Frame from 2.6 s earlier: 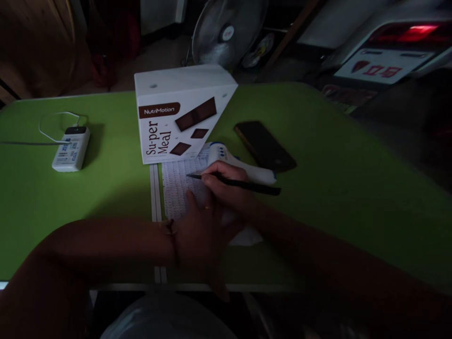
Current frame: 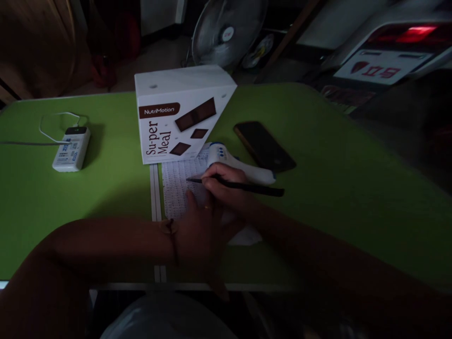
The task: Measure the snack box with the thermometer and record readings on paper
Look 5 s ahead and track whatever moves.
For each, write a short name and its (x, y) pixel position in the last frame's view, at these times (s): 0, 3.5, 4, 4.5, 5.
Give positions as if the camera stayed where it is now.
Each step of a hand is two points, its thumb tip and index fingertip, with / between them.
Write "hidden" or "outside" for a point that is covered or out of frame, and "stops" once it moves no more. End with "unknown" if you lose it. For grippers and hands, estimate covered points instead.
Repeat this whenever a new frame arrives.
white Super Meal snack box: (179, 116) hidden (195, 133) (195, 125) (172, 115)
white and blue infrared thermometer: (233, 163) (242, 169) (246, 170) (249, 172) (231, 165)
black pen: (236, 186) (219, 218) stops
right hand: (204, 180)/(206, 184) (207, 177)/(203, 180) (207, 177)/(201, 181) (205, 184)/(206, 179) (221, 176)/(220, 162)

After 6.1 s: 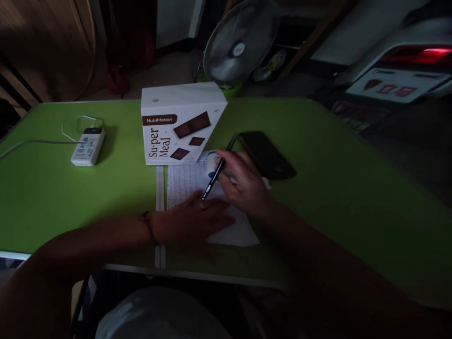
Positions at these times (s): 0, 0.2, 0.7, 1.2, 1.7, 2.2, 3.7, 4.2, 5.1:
black pen: (218, 170) (221, 172) (225, 174) (224, 180) (225, 180) (227, 179) (229, 179) stops
left hand: (217, 247)/(231, 220) (214, 265)/(234, 228) (220, 265)/(237, 221) (221, 264)/(237, 221) (221, 259)/(237, 220) (221, 259)/(235, 221) (222, 258)/(235, 220) (219, 261)/(236, 219) (218, 261)/(237, 221)

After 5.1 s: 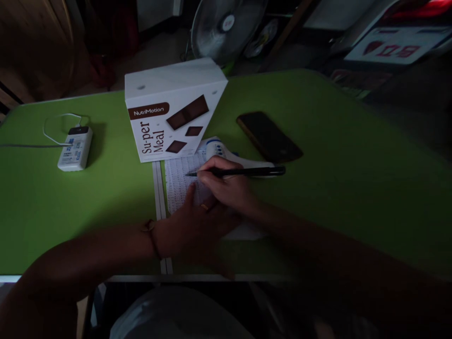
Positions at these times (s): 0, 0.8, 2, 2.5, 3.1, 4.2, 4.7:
black pen: (237, 172) (230, 175) (234, 173) (230, 174) (230, 175) (233, 174) (227, 174)
right hand: (200, 173)/(203, 177) (196, 173)/(198, 177) (198, 173)/(201, 176) (198, 172)/(193, 172) (199, 173)/(195, 175) (200, 172)/(198, 174) (198, 171)/(194, 174)

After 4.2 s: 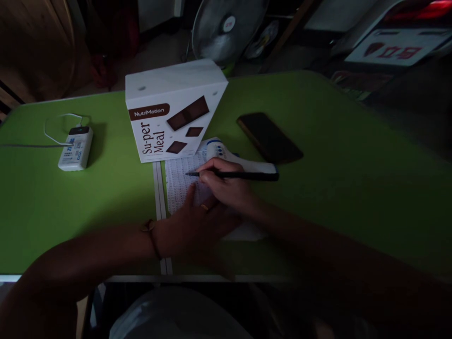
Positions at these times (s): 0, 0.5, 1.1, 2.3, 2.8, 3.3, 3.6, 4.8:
white Super Meal snack box: (172, 110) (172, 110) (172, 110) (172, 110) (170, 119) (191, 122) (196, 132) (197, 132)
white and blue infrared thermometer: (230, 158) (230, 158) (230, 158) (230, 158) (221, 160) (264, 152) (230, 157) (225, 161)
black pen: (233, 175) (227, 175) (229, 175) hidden (221, 216) stops
left hand: (226, 258)/(240, 215) (230, 256)/(240, 214) (231, 257)/(241, 215) (263, 242)/(241, 205) (166, 152)/(153, 128) (180, 153)/(169, 136) (187, 159)/(175, 140) (187, 162)/(176, 143)

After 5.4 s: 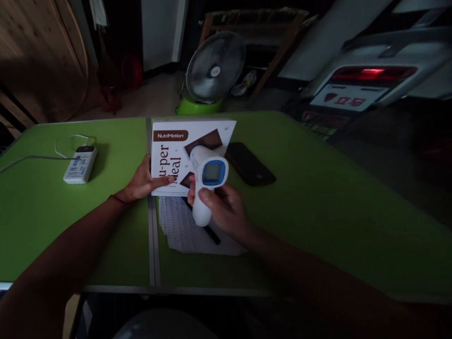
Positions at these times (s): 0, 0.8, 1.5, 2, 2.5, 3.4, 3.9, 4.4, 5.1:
white Super Meal snack box: (188, 156) (162, 135) (160, 141) (166, 142) stops
black pen: (206, 227) (206, 227) (206, 227) (197, 197) (208, 197) (202, 193) stops
left hand: (181, 180)/(175, 165) (159, 159)/(144, 145) (154, 155)/(130, 129) (230, 252)/(219, 259) (228, 294)/(224, 217) (233, 302)/(231, 219) (219, 285)/(234, 221) (216, 284)/(234, 223) (213, 274)/(231, 224)
right hand: (192, 189)/(193, 196) (195, 187)/(201, 181) (195, 188)/(201, 182) (203, 186)/(192, 184) (202, 188)/(188, 188) (190, 193)/(187, 194) stops

